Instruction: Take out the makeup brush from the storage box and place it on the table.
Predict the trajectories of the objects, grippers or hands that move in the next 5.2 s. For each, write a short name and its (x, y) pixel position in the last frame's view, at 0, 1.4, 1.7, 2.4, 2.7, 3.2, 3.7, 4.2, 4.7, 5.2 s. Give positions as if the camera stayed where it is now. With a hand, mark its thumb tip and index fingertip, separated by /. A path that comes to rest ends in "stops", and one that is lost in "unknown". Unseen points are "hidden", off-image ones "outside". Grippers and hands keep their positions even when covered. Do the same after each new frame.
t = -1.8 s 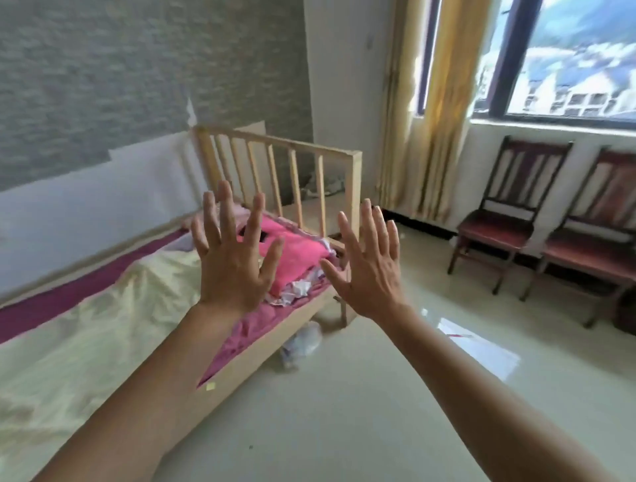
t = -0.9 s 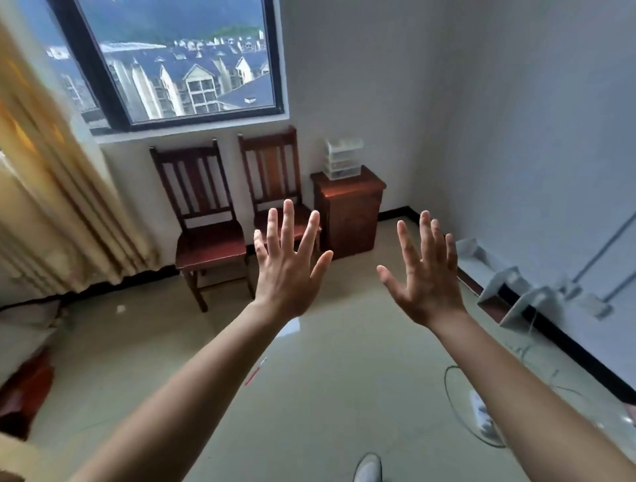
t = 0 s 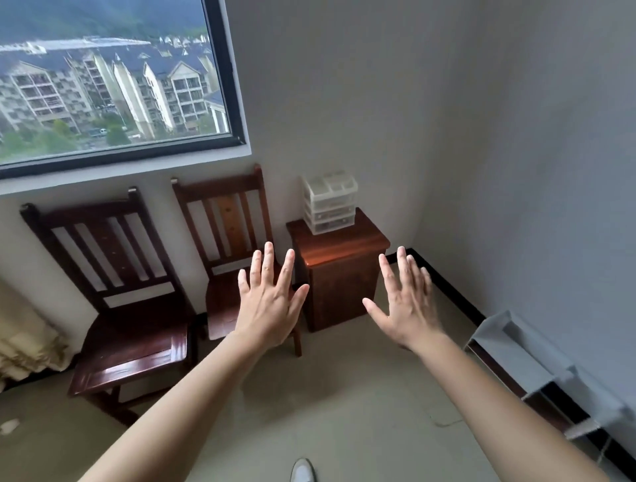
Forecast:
clear plastic drawer: (332, 215) (332, 215) (332, 215) (332, 215) (332, 215) (332, 215) (333, 217) (342, 217) (343, 222) (340, 227)
left hand: (303, 286)/(287, 251) (326, 190)/(321, 184) (320, 190)/(319, 198) (320, 194)/(320, 198) (320, 193)/(320, 198) (320, 193)/(320, 197) (320, 194)/(320, 198) (320, 193)/(319, 198) (319, 194)/(320, 198) (322, 208)/(316, 219)
right hand: (367, 300)/(385, 258) (347, 190)/(346, 196) (336, 188)/(333, 198) (341, 193)/(339, 196) (341, 196)/(340, 196) (339, 200)/(336, 199) (342, 200)/(340, 198) (360, 197)/(349, 204) (349, 206)/(351, 212) (351, 199)/(350, 197)

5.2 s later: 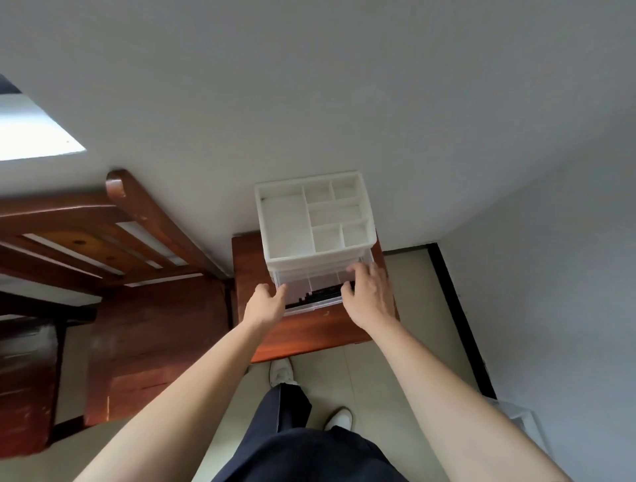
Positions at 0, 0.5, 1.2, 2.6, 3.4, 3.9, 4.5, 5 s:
clear plastic drawer: (320, 290) (322, 285) (321, 285) (311, 269) (311, 269) hidden hidden hidden
bunch of black makeup brushes: (320, 296) (307, 291) (349, 279) (337, 246) outside hidden hidden hidden
left hand: (284, 284)/(271, 289) (282, 282)/(286, 299) (282, 280)/(286, 295) (229, 219)/(246, 238) outside unknown
right hand: (348, 281)/(351, 267) (319, 290)/(327, 287) (328, 288)/(360, 295) (338, 248)/(342, 246) outside unknown

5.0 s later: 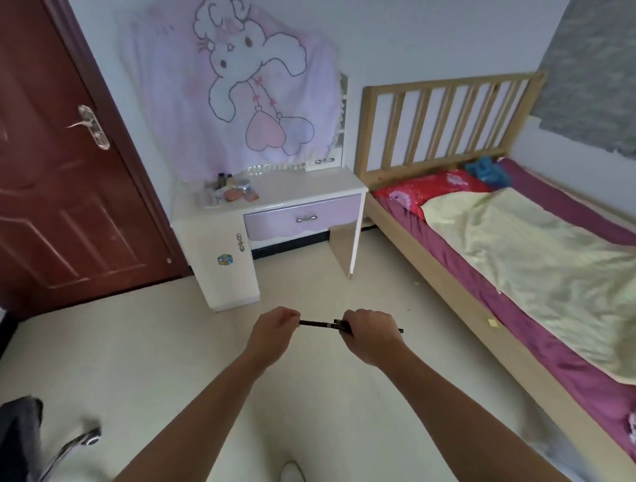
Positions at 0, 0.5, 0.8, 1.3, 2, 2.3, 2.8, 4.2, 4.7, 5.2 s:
bunch of black makeup brushes: (342, 326) (302, 193) (294, 158) (272, 156) (248, 159) (248, 159) (248, 159) hidden hidden hidden
left hand: (297, 319)/(301, 321) (275, 201)/(280, 206) (272, 167)/(274, 170) (250, 168)/(248, 168) (236, 186)/(239, 186) (244, 163)/(246, 166) (326, 116)/(330, 109) unknown
right hand: (338, 322)/(349, 325) (303, 203)/(312, 208) (292, 170)/(300, 174) (279, 170)/(279, 172) (257, 181)/(261, 179) (270, 162)/(276, 160) (346, 139)/(361, 128) unknown

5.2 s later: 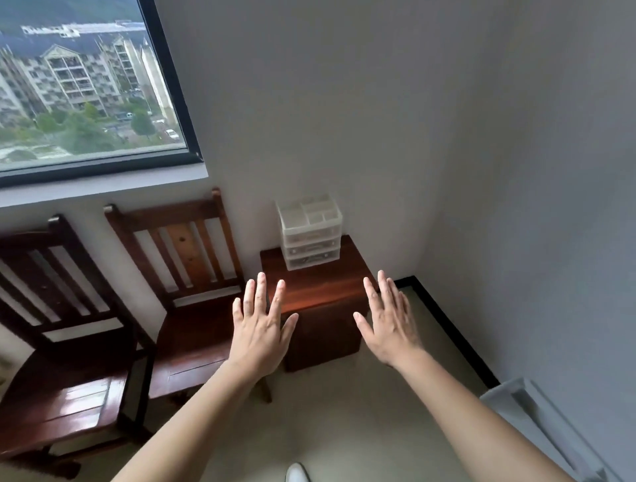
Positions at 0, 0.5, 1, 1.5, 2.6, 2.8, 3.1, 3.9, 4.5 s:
left hand: (294, 316)/(279, 288) (294, 241)/(285, 220) (290, 235)/(294, 222) (289, 237)/(293, 225) (300, 226)/(290, 233) (301, 226)/(291, 232) (300, 226)/(291, 233) (299, 225)/(292, 232) (295, 268)/(290, 261)
right hand: (357, 311)/(369, 277) (332, 253)/(342, 240) (317, 244)/(313, 237) (314, 251)/(312, 244) (318, 249)/(318, 242) (323, 251)/(321, 244) (316, 248)/(314, 249) (320, 281)/(320, 276) (327, 256)/(324, 254)

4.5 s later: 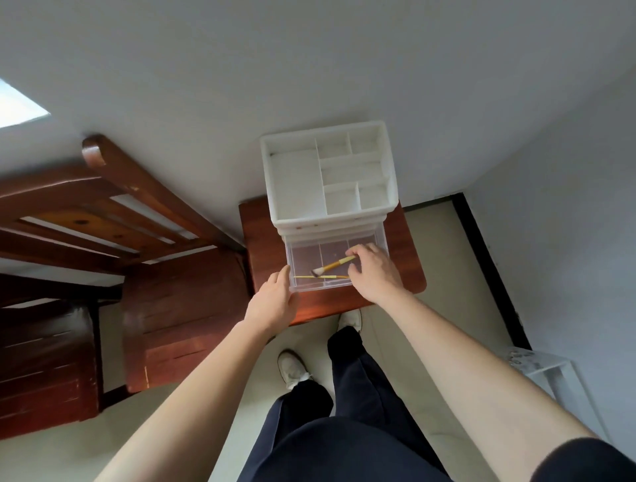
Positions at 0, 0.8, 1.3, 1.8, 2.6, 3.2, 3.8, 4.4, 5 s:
clear plastic drawer: (336, 262) (336, 258) (336, 260) (338, 259) (338, 260) (336, 254) (332, 240) (332, 240) hidden
bunch of yellow makeup brushes: (338, 263) (325, 248) (326, 256) (324, 280) (337, 262) (409, 260) (403, 225) (114, 394) hidden
left hand: (294, 290)/(287, 264) (292, 282)/(284, 258) (282, 274)/(283, 266) (284, 271)/(286, 275) (288, 272)/(289, 273) (278, 259)/(286, 265) (259, 220)/(279, 231) (43, 434)/(58, 422) unknown
right hand: (352, 265)/(348, 254) (327, 254)/(335, 231) (319, 265)/(329, 225) (325, 279)/(329, 277) (340, 269)/(352, 268) (406, 247)/(394, 257) (395, 222)/(386, 233) (125, 394)/(161, 391) unknown

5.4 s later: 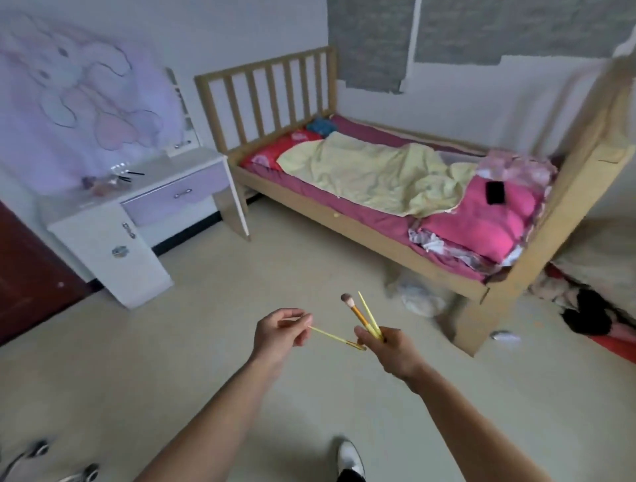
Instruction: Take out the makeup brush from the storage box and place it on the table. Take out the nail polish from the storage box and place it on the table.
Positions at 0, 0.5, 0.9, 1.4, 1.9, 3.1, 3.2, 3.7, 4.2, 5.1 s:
bunch of yellow makeup brushes: (367, 319) (243, 197) (191, 151) (184, 134) (176, 134) (136, 159) (136, 159) hidden hidden hidden
thin yellow makeup brush: (334, 337) (208, 208) (156, 155) (156, 139) (150, 144) (123, 161) (124, 161) hidden hidden hidden
left hand: (311, 321)/(305, 318) (190, 208)/(184, 218) (142, 159)/(141, 168) (146, 143)/(144, 148) (146, 149)/(145, 151) (120, 156)/(123, 160) (123, 150)/(124, 154) (174, 97)/(178, 93) (231, 114)/(253, 104) outside
right hand: (356, 328)/(363, 349) (242, 209)/(247, 222) (193, 162)/(197, 171) (186, 144)/(191, 147) (179, 143)/(181, 146) (144, 159)/(148, 163) (148, 152)/(153, 155) (197, 106)/(207, 98) (230, 150)/(243, 145) outside

